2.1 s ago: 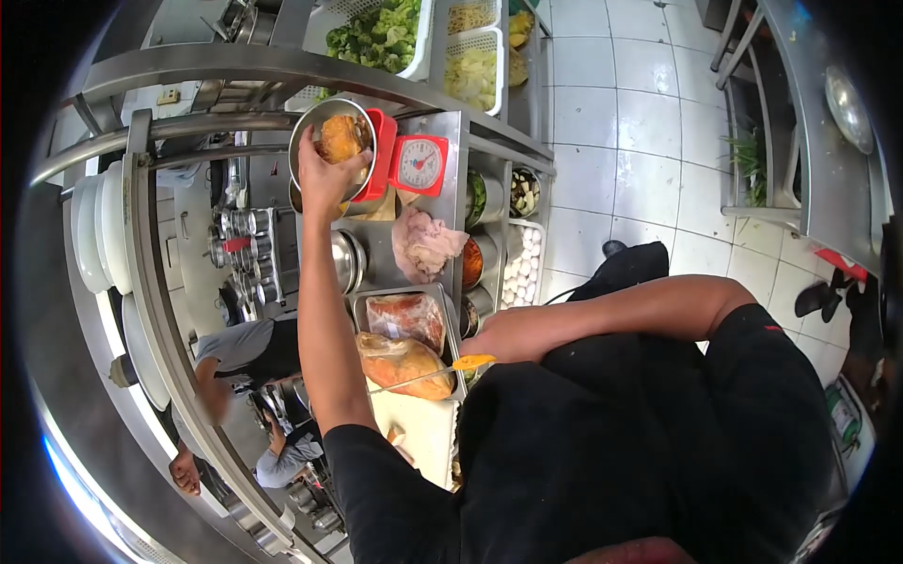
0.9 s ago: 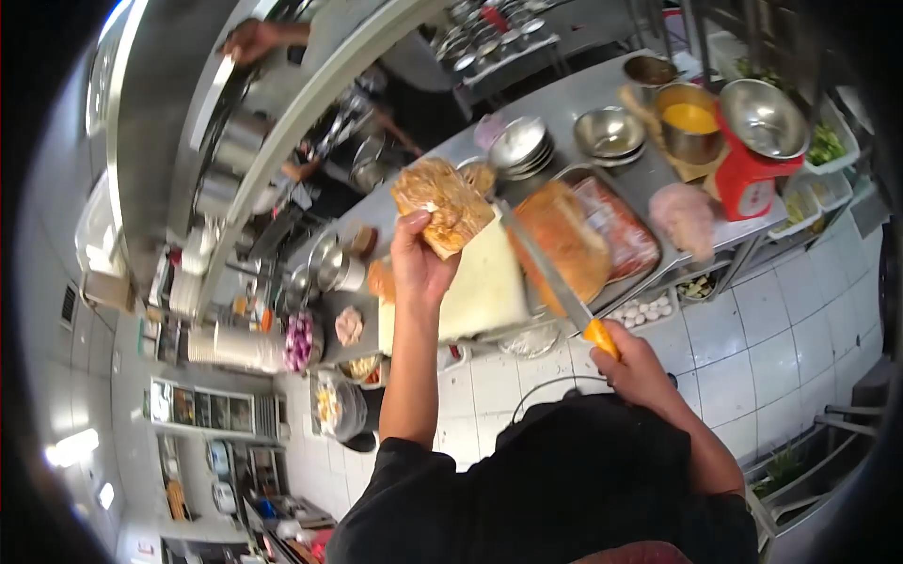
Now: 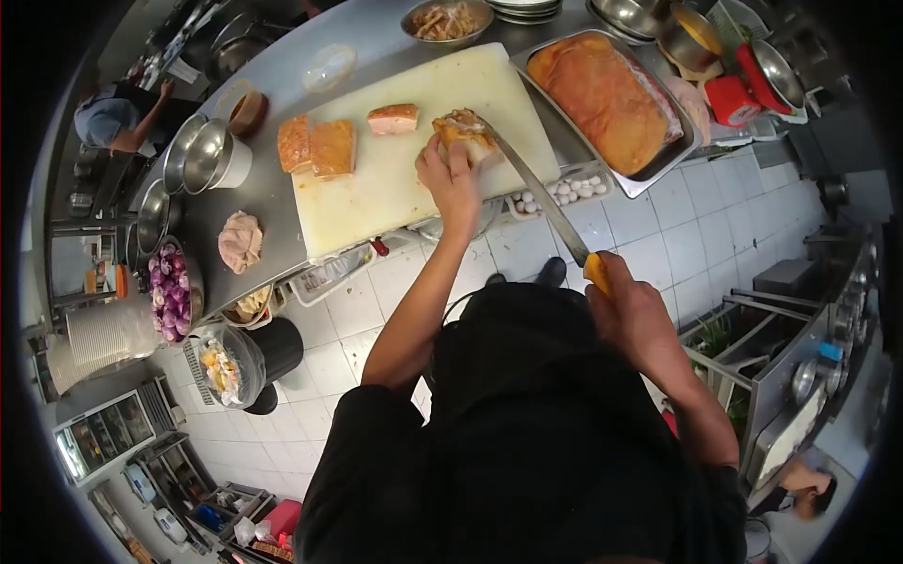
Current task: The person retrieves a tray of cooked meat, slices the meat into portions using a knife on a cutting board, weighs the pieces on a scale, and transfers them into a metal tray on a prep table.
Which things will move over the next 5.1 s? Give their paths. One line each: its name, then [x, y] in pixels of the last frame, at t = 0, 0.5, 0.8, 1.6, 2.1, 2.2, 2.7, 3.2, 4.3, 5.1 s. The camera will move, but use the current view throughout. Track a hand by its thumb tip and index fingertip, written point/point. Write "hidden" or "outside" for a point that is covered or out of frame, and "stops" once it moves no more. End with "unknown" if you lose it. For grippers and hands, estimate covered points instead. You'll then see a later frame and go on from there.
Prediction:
long knife with orange handle: [553, 211] [548, 204] [529, 182] [510, 165] [497, 151] [508, 161] [512, 169] [581, 208] [582, 213] [586, 203]
browned roast pork chunk: [464, 135] [469, 136] [469, 135] [467, 137] [463, 132] [466, 133] [465, 133] [461, 142] [461, 142] [496, 136]
thin pork slice: hidden hidden hidden hidden [481, 121] [481, 121] [481, 121] [499, 109] [453, 18] [453, 18]
left hand: [456, 142]/[440, 136] [462, 134]/[438, 120] [464, 135]/[443, 119] [465, 138]/[446, 120] [463, 135]/[442, 119] [462, 134]/[442, 118] [459, 135]/[438, 119] [485, 114]/[495, 92] [462, 45]/[405, 47] [492, 157]/[488, 114]
right hand: [596, 286]/[604, 258] [592, 275]/[600, 248] [565, 242]/[579, 230] [533, 216]/[551, 209] [518, 197]/[531, 187] [532, 212]/[545, 203] [538, 221]/[550, 207] [604, 270]/[614, 262] [605, 271]/[614, 266] [604, 257]/[613, 248]

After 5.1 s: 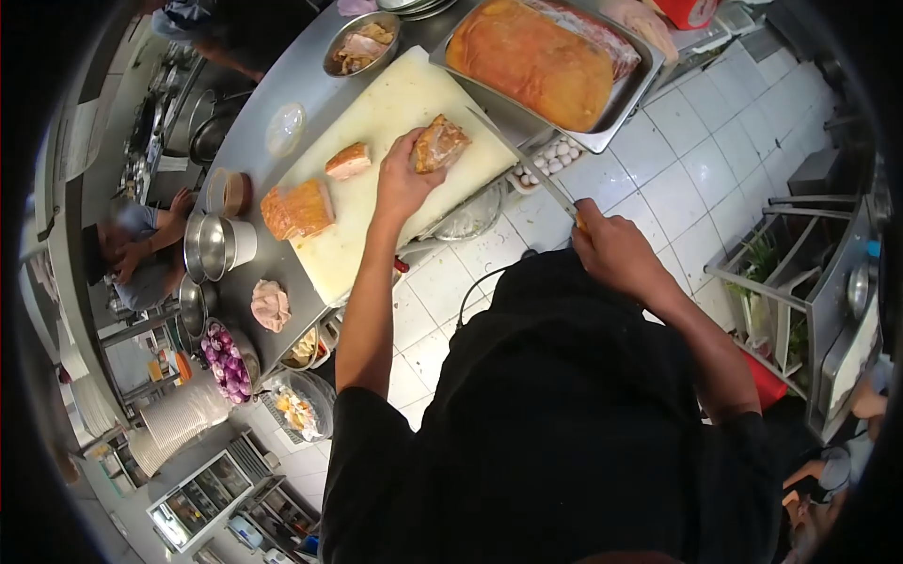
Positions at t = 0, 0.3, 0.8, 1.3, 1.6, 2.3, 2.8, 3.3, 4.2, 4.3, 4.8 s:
long knife with orange handle: [543, 180] [521, 183] [497, 156] [484, 155] [499, 171] [476, 156] [527, 190] [740, 94] [839, 147] [837, 145] [830, 130]
browned roast pork chunk: [439, 144] [441, 142] [444, 139] [440, 138] [441, 139] [440, 141] [384, 158] outside outside outside outside
left hand: [442, 166]/[423, 126] [447, 157]/[427, 121] [451, 153]/[433, 117] [450, 154]/[435, 121] [448, 152]/[433, 120] [449, 154]/[435, 122] [389, 158]/[379, 131] outside unknown
right hand: [579, 231]/[588, 218] [562, 233]/[575, 222] [508, 177]/[524, 165] [491, 177]/[508, 172] [505, 186]/[522, 184] [482, 170]/[497, 164] [542, 210]/[559, 206] [757, 136]/[765, 152] [841, 172]/[839, 184] [840, 168]/[837, 180] [834, 151]/[833, 166]

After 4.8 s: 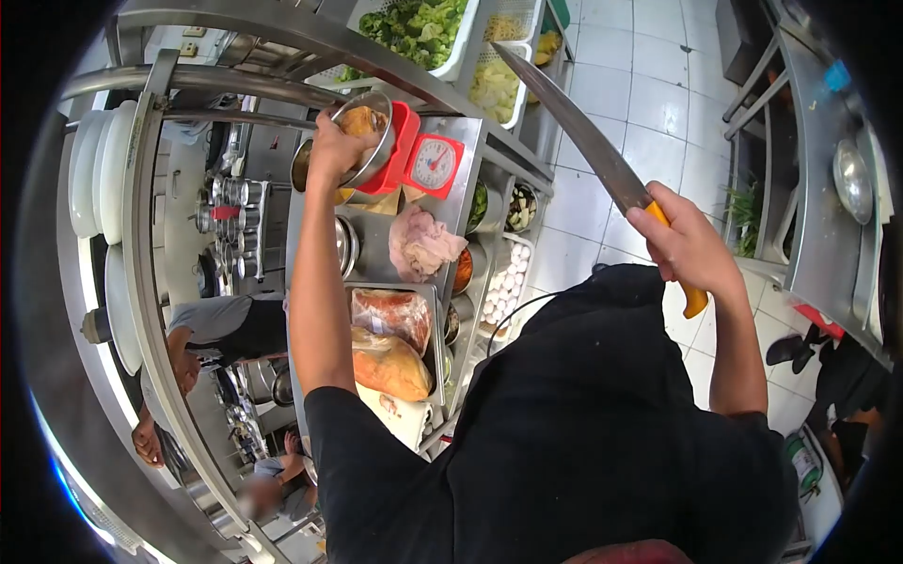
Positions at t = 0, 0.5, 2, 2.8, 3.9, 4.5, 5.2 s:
long knife with orange handle: [614, 171] [640, 183] [406, 459] [381, 454] [399, 445] [415, 439] [445, 455]
browned roast pork chunk: [360, 128] [360, 125] [377, 446] stops
left hand: [377, 131]/[328, 108] [376, 129]/[331, 115] [373, 429]/[360, 420] [369, 422]/[370, 420] [371, 419]/[372, 417] [369, 418]/[372, 413] [373, 408]/[373, 398]
right hand: [634, 208]/[653, 224] [655, 220]/[667, 234] [417, 469]/[420, 458] [381, 461]/[388, 450] [402, 452]/[409, 443] [416, 445]/[422, 435] [452, 464]/[458, 454]

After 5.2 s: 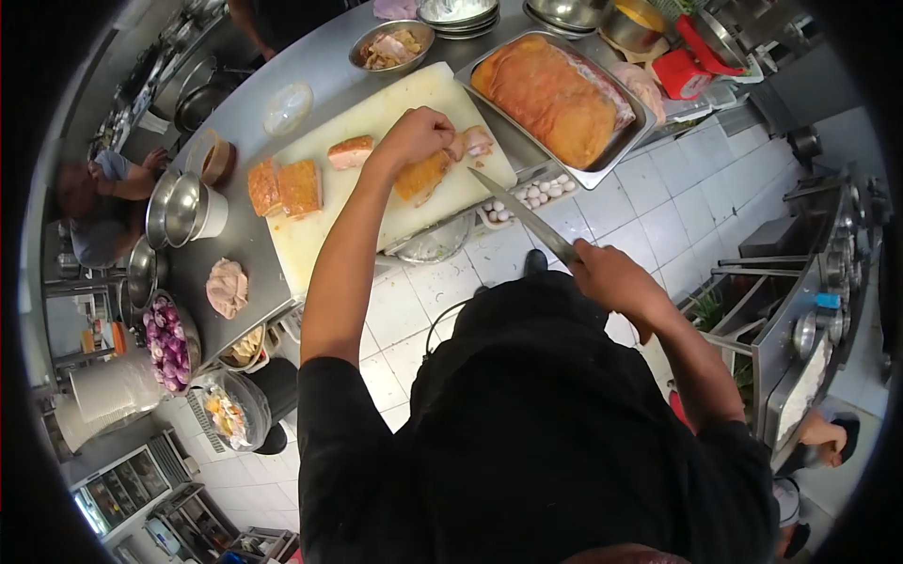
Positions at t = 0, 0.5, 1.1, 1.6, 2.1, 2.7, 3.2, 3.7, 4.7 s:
long knife with orange handle: [562, 247] [601, 251] [604, 235] [595, 269] [548, 290] [471, 435] [491, 511] [504, 542] [596, 382]
browned roast pork chunk: [422, 175] [422, 175] [422, 175] [421, 163] [390, 450] outside outside hidden hidden
small rounded pink pork trimming: [477, 141] [481, 135] [414, 19] hidden hidden hidden hidden hidden hidden
left hand: [446, 133]/[448, 126] [479, 156]/[474, 126] [434, 27]/[416, 30] [429, 189]/[406, 151] [392, 435]/[376, 419] outside outside outside [422, 403]/[374, 402]
right hand: [578, 261]/[583, 256] [617, 270]/[622, 271] [625, 258]/[630, 259] [613, 297]/[617, 298] [577, 309]/[580, 298] [507, 426]/[505, 416] [510, 504]/[511, 498] [514, 542]/[517, 538] [603, 394]/[607, 390]

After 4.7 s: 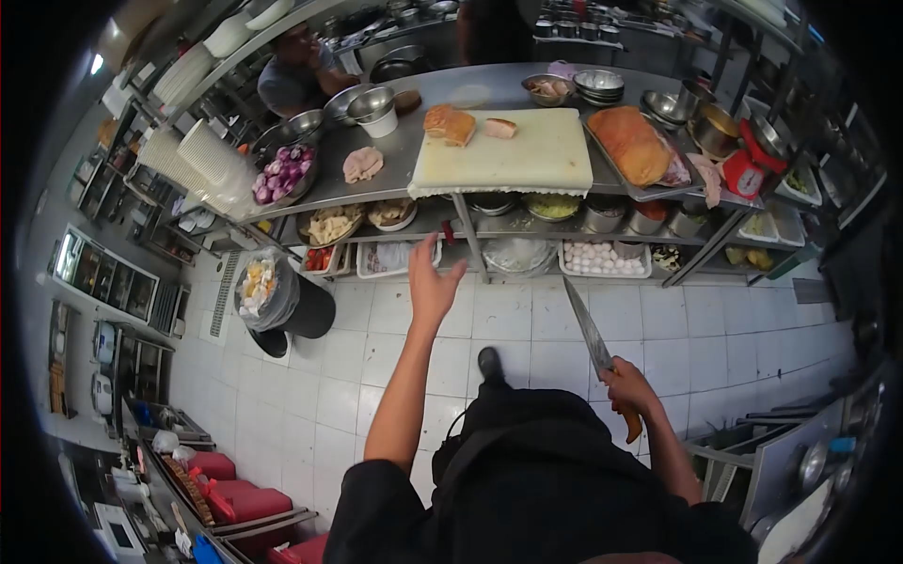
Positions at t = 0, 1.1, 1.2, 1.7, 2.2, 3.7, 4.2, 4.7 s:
long knife with orange handle: [600, 355] [598, 203] [603, 202] [672, 198] [786, 256] [791, 280] [779, 220] [664, 164]
square pork belly piece: [459, 128] [464, 134] [461, 137] [573, 89] [772, 112] [764, 143] [687, 66] [444, 149]
left hand: [460, 260]/[433, 230] [465, 137]/[449, 122] [460, 135]/[448, 128] [563, 79]/[568, 71] [780, 120]/[771, 101] [766, 154]/[755, 140] [692, 79]/[669, 54] [452, 148]/[425, 134]
right hand: [603, 368]/[607, 373] [606, 220]/[612, 230] [609, 216]/[615, 227] [681, 216]/[683, 227] [785, 268]/[781, 277] [790, 292]/[786, 298] [779, 234]/[776, 241] [670, 180]/[668, 186]

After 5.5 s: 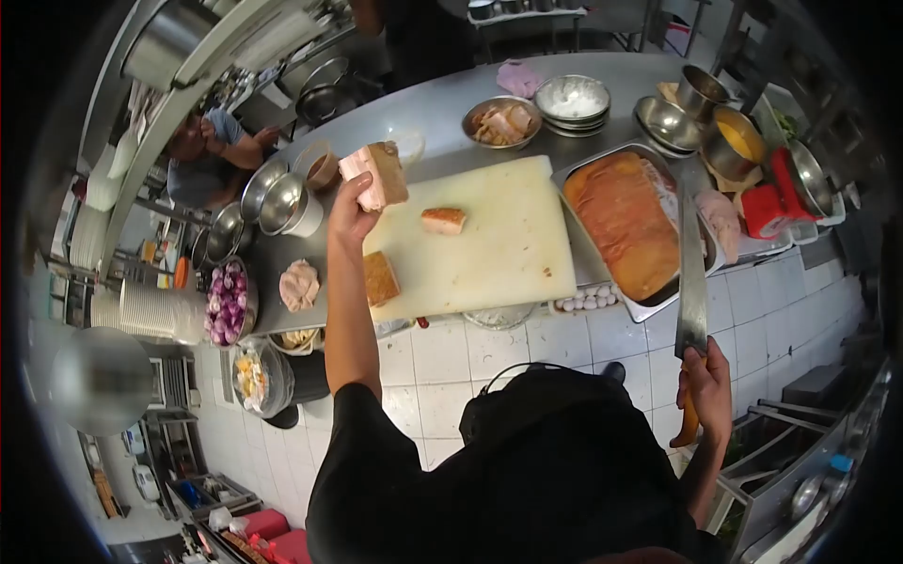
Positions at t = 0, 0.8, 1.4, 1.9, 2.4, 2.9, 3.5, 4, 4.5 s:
long knife with orange handle: [691, 317] [808, 371] [811, 366] [810, 363] [810, 317] [636, 348] [578, 374] [565, 352] [553, 292]
thick pork belly piece with orange skin: [375, 175] [815, 167] [797, 174] [790, 169] [772, 98] [484, 281] [503, 260] [512, 258] [513, 260]
left hand: [370, 173]/[376, 153] [820, 174]/[820, 146] [804, 188]/[798, 144] [797, 180]/[789, 150] [776, 79]/[762, 67] [484, 257]/[463, 253] [512, 269]/[496, 230] [512, 245]/[505, 238] [516, 246]/[508, 240]
right hand: [691, 346]/[687, 350] [801, 389]/[795, 395] [809, 378]/[802, 384] [807, 376]/[801, 383] [805, 339]/[801, 346] [647, 376]/[650, 383] [584, 396]/[592, 395] [573, 365]/[582, 367] [554, 293]/[559, 305]

